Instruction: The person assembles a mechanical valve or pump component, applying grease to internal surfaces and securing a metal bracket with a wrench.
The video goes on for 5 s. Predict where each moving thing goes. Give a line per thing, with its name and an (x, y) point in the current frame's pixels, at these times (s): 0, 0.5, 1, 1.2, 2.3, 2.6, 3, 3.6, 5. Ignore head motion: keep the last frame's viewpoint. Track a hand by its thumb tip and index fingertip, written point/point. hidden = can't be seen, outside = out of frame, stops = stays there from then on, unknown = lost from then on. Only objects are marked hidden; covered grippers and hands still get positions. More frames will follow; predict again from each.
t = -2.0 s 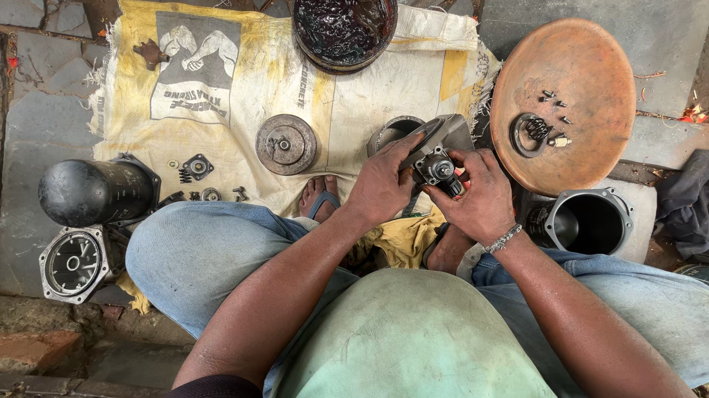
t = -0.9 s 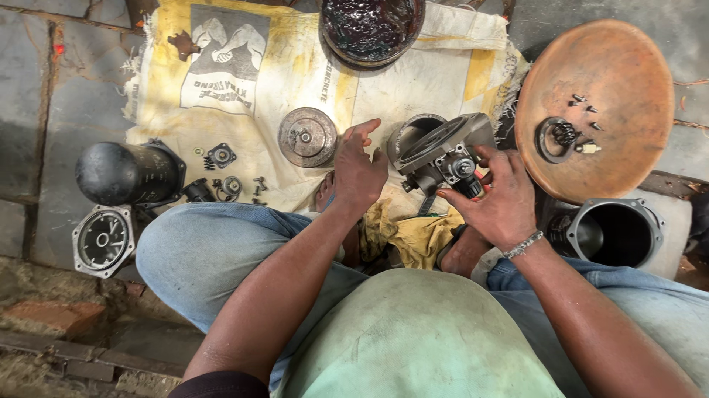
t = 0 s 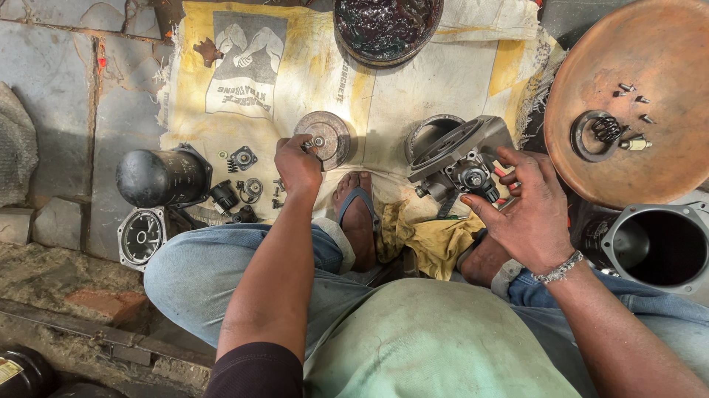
grey metal valve body with bracket: (462, 164) (467, 162) (471, 162) (471, 162) (471, 162) (474, 169) stops
small metal screw: hidden hidden hidden hidden (508, 206) (507, 164) (479, 169) hidden hidden
left hand: (310, 152)/(308, 139) (314, 149)/(309, 144) (365, 140)/(357, 129) (446, 221)/(442, 207) (467, 211)/(466, 226) (447, 172)/(438, 156) (455, 188)/(447, 165) stops
right hand: (467, 203)/(501, 149) (473, 205)/(503, 151) (537, 169)/(539, 150) (495, 228)/(486, 205) (523, 218)/(516, 205) (516, 172)/(516, 157) (491, 178)/(486, 164) (494, 177)/(485, 165) (487, 169)/(488, 173)

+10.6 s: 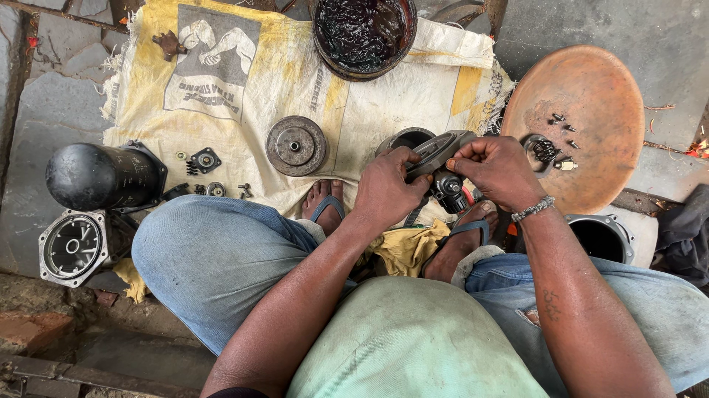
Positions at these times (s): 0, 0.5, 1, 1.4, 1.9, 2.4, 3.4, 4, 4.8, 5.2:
left hand: (426, 181)/(416, 160) (429, 179)/(416, 162) (430, 178)/(418, 161) (428, 177)/(415, 162) (428, 179)/(413, 163) (427, 171)/(415, 158) (421, 172)/(408, 157) (419, 172)/(407, 157) (417, 169)/(406, 155) (421, 159)/(420, 141)
right hand: (453, 164)/(455, 165) (459, 162)/(458, 165) (455, 162)/(455, 166) (456, 162)/(454, 159) (453, 162)/(453, 165) (463, 160)/(457, 149) (447, 163)/(454, 158) (445, 163)/(444, 152) (443, 159)/(446, 150) (467, 146)/(472, 128)

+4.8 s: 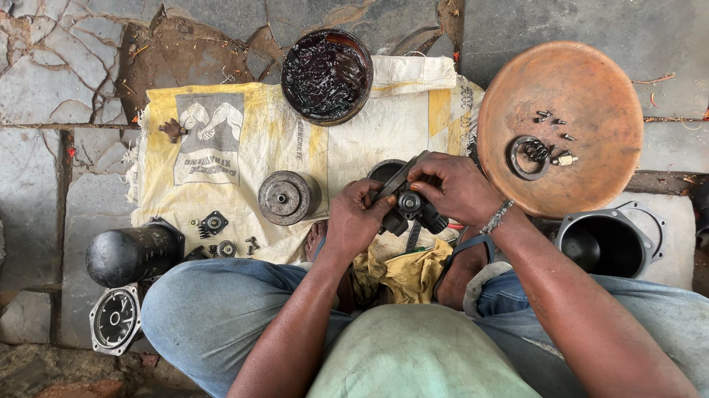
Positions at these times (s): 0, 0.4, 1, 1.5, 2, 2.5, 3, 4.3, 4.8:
left hand: (393, 202)/(383, 190) (389, 194)/(387, 177) (404, 190)/(409, 194) (403, 191)/(402, 185) (403, 192)/(405, 189) (398, 194)/(404, 189) (396, 195)/(403, 192) (399, 195)/(406, 191) (397, 190)/(395, 176)
right hand: (415, 188)/(415, 179) (437, 170)/(437, 152) (434, 176)/(430, 157) (432, 177)/(429, 159) (431, 176)/(428, 157) (429, 176)/(426, 157) (428, 176)/(425, 158) (434, 178)/(431, 158) (434, 177)/(432, 155)

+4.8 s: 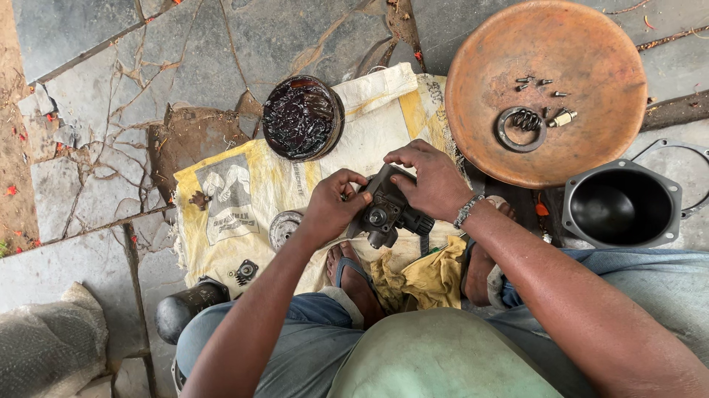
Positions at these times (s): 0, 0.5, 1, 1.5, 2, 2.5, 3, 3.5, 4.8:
grey metal valve body with bracket: (388, 206) (383, 191) stops
small metal screw: hidden hidden hidden (418, 222) (408, 209) (405, 213) (409, 207) (406, 211) hidden
left hand: (369, 202)/(366, 190) (347, 221)/(354, 202) (389, 231)/(392, 219) (403, 219)/(408, 213) (408, 217)/(411, 206) (407, 215)/(412, 205) (405, 216)/(410, 206) (400, 215)/(403, 208) (377, 184)/(386, 199)
right hand: (396, 182)/(389, 162) (399, 179)/(396, 169) (388, 255)/(393, 245) (425, 216)/(428, 206) (410, 207)/(412, 203) (403, 214)/(401, 210) (410, 209)/(413, 205) (410, 210)/(420, 210) (414, 207)/(416, 196)

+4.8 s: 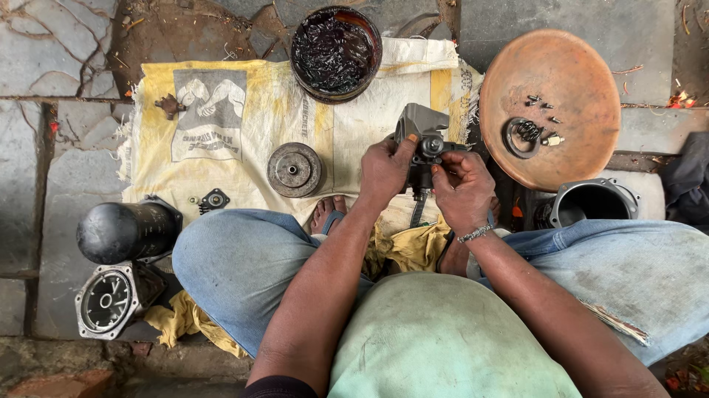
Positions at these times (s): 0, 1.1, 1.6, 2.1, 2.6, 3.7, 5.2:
left hand: (413, 137)/(406, 157) (415, 141)/(407, 166) (416, 142)/(406, 169) (416, 142)/(409, 168) (417, 141)/(408, 168) (415, 144)/(405, 171) (415, 143)/(403, 172)

